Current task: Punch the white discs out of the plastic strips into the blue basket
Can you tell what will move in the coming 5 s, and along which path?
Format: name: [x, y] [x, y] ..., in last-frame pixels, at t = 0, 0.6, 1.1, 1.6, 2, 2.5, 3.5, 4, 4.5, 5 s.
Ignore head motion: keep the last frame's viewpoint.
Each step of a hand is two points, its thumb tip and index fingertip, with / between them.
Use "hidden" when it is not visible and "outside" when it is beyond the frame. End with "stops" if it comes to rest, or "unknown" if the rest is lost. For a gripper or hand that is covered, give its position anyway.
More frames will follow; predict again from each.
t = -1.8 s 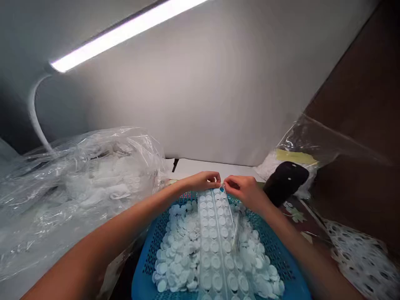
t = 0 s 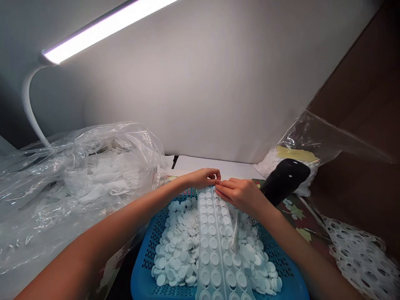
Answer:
right hand: [221, 191]/[218, 193] [225, 185]/[222, 189] [228, 186]/[228, 188] [225, 189]/[223, 198] [221, 195]/[220, 195] [222, 197]/[220, 200] [232, 188]/[238, 193] [218, 198]/[210, 192] [225, 202]/[224, 199] [226, 194]/[223, 196]

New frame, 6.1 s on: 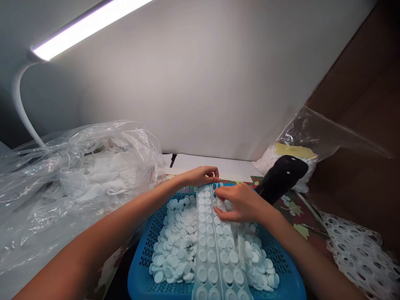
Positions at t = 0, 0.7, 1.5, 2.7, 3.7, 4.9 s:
left hand: [221, 181]/[217, 181] [219, 179]/[217, 181] [221, 181]/[216, 181] [219, 174]/[214, 176] [219, 175]/[214, 176] [222, 171]/[218, 172]
right hand: [219, 208]/[226, 205] [223, 189]/[219, 190] [232, 183]/[236, 189] [228, 192]/[227, 194] [234, 181]/[236, 184] [224, 186]/[224, 183]

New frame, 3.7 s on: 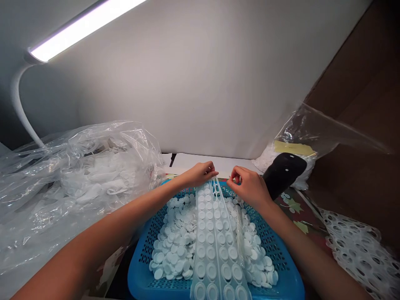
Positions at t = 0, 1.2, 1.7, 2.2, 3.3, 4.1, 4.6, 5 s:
left hand: [218, 173]/[214, 175] [221, 169]/[217, 170] [216, 178]/[215, 180] [212, 180]/[210, 180] [214, 181]/[210, 180] [220, 184]/[213, 182] [212, 181]/[213, 182] [211, 180]/[213, 183]
right hand: [233, 180]/[235, 182] [223, 184]/[223, 182] [219, 183]/[214, 181] [208, 182]/[204, 182] [213, 171]/[212, 174] [217, 165]/[217, 167] [209, 180]/[209, 184] [210, 182]/[209, 186]

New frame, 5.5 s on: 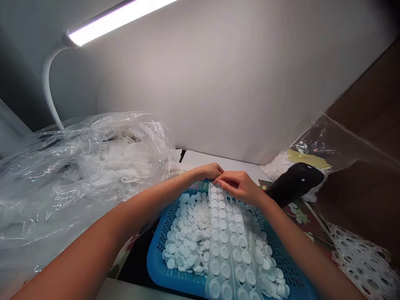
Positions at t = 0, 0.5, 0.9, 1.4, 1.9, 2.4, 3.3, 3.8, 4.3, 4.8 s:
right hand: [221, 183]/[215, 186] [220, 182]/[217, 185] [221, 182]/[219, 187] [224, 189]/[220, 186] [225, 180]/[222, 183] [230, 170]/[230, 171] [218, 195]/[215, 195] [217, 192]/[219, 195] [225, 174]/[223, 177] [223, 186]/[222, 187]

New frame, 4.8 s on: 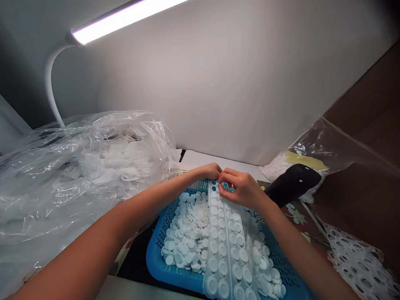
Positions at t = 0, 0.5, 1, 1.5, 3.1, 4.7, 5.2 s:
right hand: [223, 186]/[222, 187] [224, 195]/[221, 193] [225, 180]/[222, 182] [223, 178]/[219, 179] [228, 173]/[226, 175] [223, 182]/[221, 185] [221, 187]/[217, 188]

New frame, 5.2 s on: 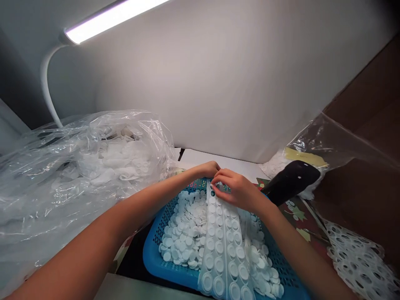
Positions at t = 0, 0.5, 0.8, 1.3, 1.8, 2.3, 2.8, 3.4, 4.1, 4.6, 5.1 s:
left hand: [219, 179]/[219, 181] [220, 178]/[222, 181] [220, 178]/[222, 182] [225, 180]/[223, 182] [219, 179]/[218, 180] [223, 180]/[222, 182] [229, 182]/[222, 183] [222, 179]/[222, 182] [221, 179]/[221, 182] [232, 184]/[222, 183] [233, 184]/[222, 183]
right hand: [219, 185]/[215, 185] [222, 194]/[214, 199] [222, 194]/[215, 195] [215, 204]/[215, 204] [222, 182]/[222, 184] [219, 196]/[219, 197] [221, 209]/[218, 204] [222, 188]/[220, 192] [225, 193]/[219, 190] [216, 214]/[213, 211] [215, 216]/[214, 209]

